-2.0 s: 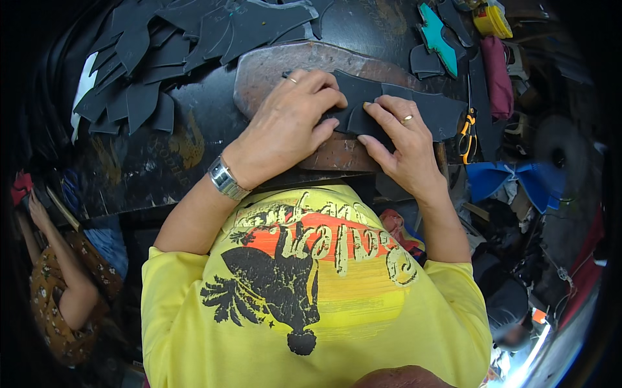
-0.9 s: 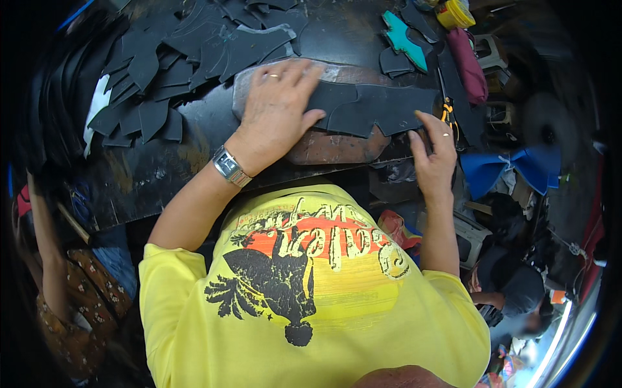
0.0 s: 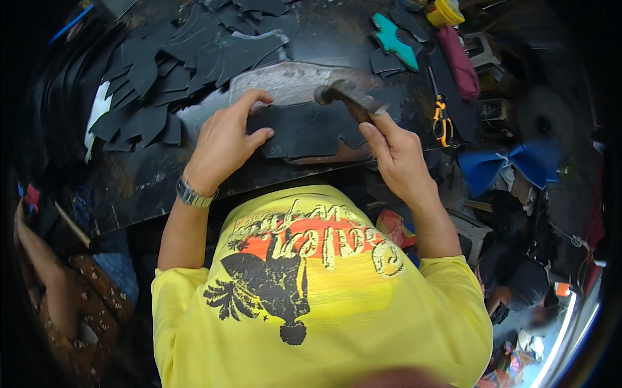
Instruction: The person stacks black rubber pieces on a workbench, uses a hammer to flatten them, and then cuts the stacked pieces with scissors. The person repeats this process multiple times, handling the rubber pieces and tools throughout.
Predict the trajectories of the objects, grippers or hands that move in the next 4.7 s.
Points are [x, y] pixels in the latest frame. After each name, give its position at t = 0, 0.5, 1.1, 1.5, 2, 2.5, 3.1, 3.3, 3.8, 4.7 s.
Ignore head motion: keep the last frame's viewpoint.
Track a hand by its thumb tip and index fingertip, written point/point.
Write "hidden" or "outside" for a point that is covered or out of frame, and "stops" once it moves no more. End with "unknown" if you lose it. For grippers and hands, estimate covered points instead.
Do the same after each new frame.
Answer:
hammer with wooden handle: [358, 107] [350, 107] [335, 128] [331, 165] [352, 128] [411, 106] [373, 123] [422, 114] [412, 138] [412, 135]
left hand: [267, 135]/[265, 100] [268, 135]/[268, 106] [263, 128]/[267, 106] [265, 124]/[267, 102] [264, 127]/[268, 105] [264, 129]/[267, 106] [255, 132]/[258, 110] [252, 135]/[256, 111] [249, 135]/[252, 111] [245, 139]/[260, 121]
right hand: [360, 134]/[359, 109] [352, 126]/[354, 103] [339, 149]/[339, 123] [333, 183]/[327, 152] [361, 154]/[361, 126] [393, 138]/[401, 112] [373, 142]/[379, 120] [412, 145]/[418, 122] [410, 166]/[419, 140] [403, 122]/[417, 96]

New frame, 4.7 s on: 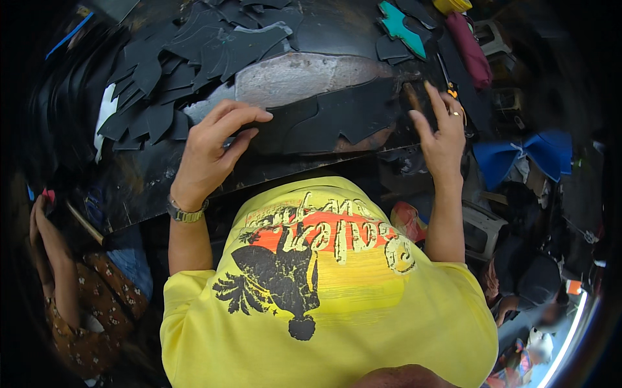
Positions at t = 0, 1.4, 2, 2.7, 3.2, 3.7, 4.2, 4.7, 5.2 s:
long joined black rubber piece: [324, 119] [302, 90] [296, 79] [291, 80] [288, 80] [286, 81] [292, 86] [292, 89] [300, 97]
orange and black scissors: [451, 89] [463, 112] [371, 168] [371, 167] [371, 169] [370, 169] [372, 167] [367, 165] [367, 161]
left hand: [252, 132]/[266, 113] [306, 106]/[308, 91] [305, 99]/[306, 90] [302, 100]/[302, 94] [300, 105]/[299, 92] [297, 101]/[295, 92] [306, 109]/[303, 105] [304, 109]/[303, 104] [311, 118]/[310, 108]
right hand: [414, 111]/[428, 84] [460, 134]/[453, 123] [369, 203]/[359, 182] [364, 199]/[358, 183] [368, 201]/[356, 180] [357, 200]/[363, 189] [354, 196]/[360, 182] [354, 194]/[361, 184] [354, 188]/[356, 180]

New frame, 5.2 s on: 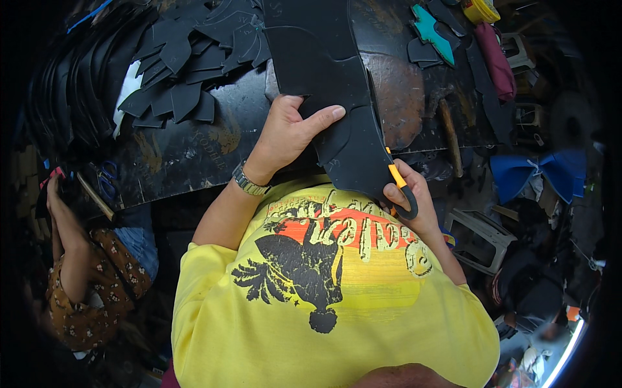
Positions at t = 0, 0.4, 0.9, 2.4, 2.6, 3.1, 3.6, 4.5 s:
long joined black rubber piece: [332, 89] [333, 91] [338, 100] [332, 97] [344, 95] [340, 92] [335, 94] [330, 54]
orange and black scissors: [391, 161] [391, 149] [386, 149] [468, 115] stops
long joined black rubber piece: [491, 95] [491, 95] [491, 95] [491, 95] [491, 95] [489, 80] [443, 70] hidden
left hand: [342, 111]/[340, 102] [334, 107]/[338, 102] [341, 114]/[348, 111] [332, 121]/[337, 123] [342, 116]/[346, 120] [338, 121]/[347, 113] [312, 95]/[349, 93] [326, 71]/[348, 56]
right hand: [377, 186]/[380, 178] [380, 176]/[379, 167] [373, 176]/[376, 165] [458, 130]/[477, 104] [479, 96]/[487, 88] [484, 100]/[502, 96] [463, 88]/[460, 72] [367, 90]/[362, 58]

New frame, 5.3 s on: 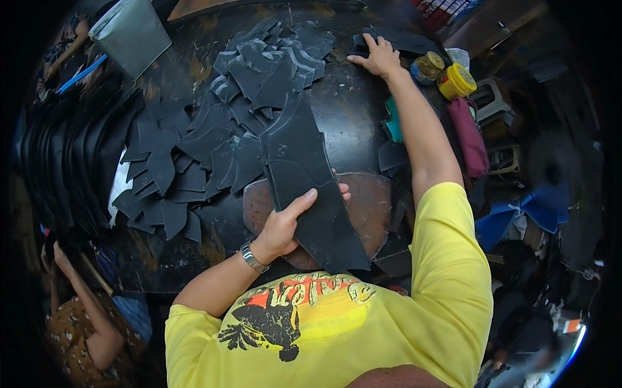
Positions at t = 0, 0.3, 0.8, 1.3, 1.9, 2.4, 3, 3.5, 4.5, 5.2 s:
long joined black rubber piece: [306, 184] [305, 186] [306, 185] [293, 178] [250, 247] [238, 252] [234, 253] [238, 255] [240, 255] [246, 256]
stack of long black rubber pieces: [400, 43] [401, 40] [398, 39] [437, 34] [306, 217] [295, 216] [299, 219] [296, 221] [297, 219] [313, 213]
left hand: [312, 186]/[332, 173] [314, 189]/[333, 178] [314, 189]/[336, 181] [281, 159]/[311, 143] [232, 240]/[255, 214] [227, 247]/[250, 225] [225, 249]/[242, 220] [225, 252]/[245, 225] [228, 250]/[246, 222] [219, 245]/[250, 222]
right hand: [348, 58]/[363, 33] [352, 52]/[351, 36] [361, 46]/[358, 40] outside [391, 257]/[376, 257] [330, 251]/[330, 211] [368, 227]/[349, 211] [336, 265]/[341, 214] [354, 241]/[341, 220] [337, 266]/[319, 244]

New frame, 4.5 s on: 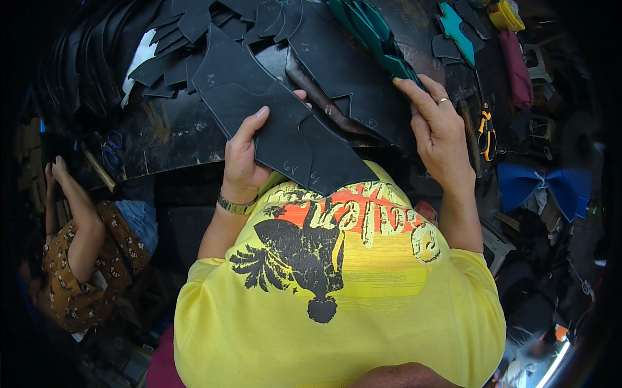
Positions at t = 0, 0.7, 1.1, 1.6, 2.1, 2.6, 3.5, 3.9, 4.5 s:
long joined black rubber piece: [272, 116] [280, 112] [353, 89] [380, 54] [345, 86] [354, 85] hidden hidden hidden
stack of long black rubber pieces: [350, 70] [367, 68] [399, 72] [369, 89] [359, 105] [376, 105] [513, 105] [535, 112] [535, 112]
left hand: [259, 105]/[283, 83] [251, 94]/[291, 75] [337, 79]/[370, 85] [297, 74]/[286, 47] [302, 80]/[293, 50] [321, 93]/[306, 58] [368, 114]/[380, 99] [398, 76]/[404, 66] [400, 53]/[404, 40]
right hand: [407, 113]/[399, 79] [383, 144]/[371, 103] [392, 131]/[390, 81] [408, 91]/[418, 53] [357, 132]/[380, 80] [359, 133]/[376, 90] [508, 111]/[523, 100] [438, 36]/[451, 25] [478, 39]/[473, 34]

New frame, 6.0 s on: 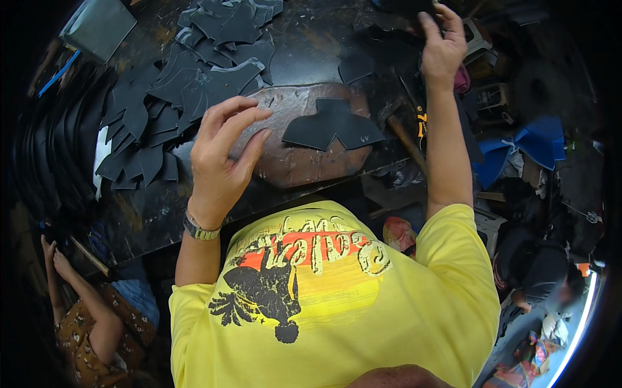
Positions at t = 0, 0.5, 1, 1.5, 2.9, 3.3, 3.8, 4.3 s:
wing-shaped black rubber piece with teal back: [333, 125] [333, 125] [333, 125] [333, 125] [341, 103] [342, 101] [343, 99] [362, 110]
wing-shaped black rubber piece: [406, 8] [402, 6] [464, 30] [471, 40] hidden hidden hidden hidden
small curved black rubber piece: [355, 68] [356, 62] [358, 58] [341, 79] [266, 136] [299, 168] [288, 154] [284, 150]
small curved black rubber piece: hidden hidden hidden hidden [272, 131] [259, 127] [237, 91] [237, 91]
left hand: [263, 133]/[266, 108] [353, 79]/[366, 70] [369, 79]/[378, 66] [371, 64]/[372, 47] [263, 153]/[252, 121] [291, 174]/[285, 165] [280, 154]/[277, 139] [243, 145]/[249, 130]
right hand: [422, 13]/[429, 2] [417, 11]/[424, 2] [462, 38]/[473, 41] [477, 43]/[483, 36] [364, 99]/[368, 71] [365, 99]/[368, 73] [367, 100]/[367, 78] [379, 97]/[379, 84]

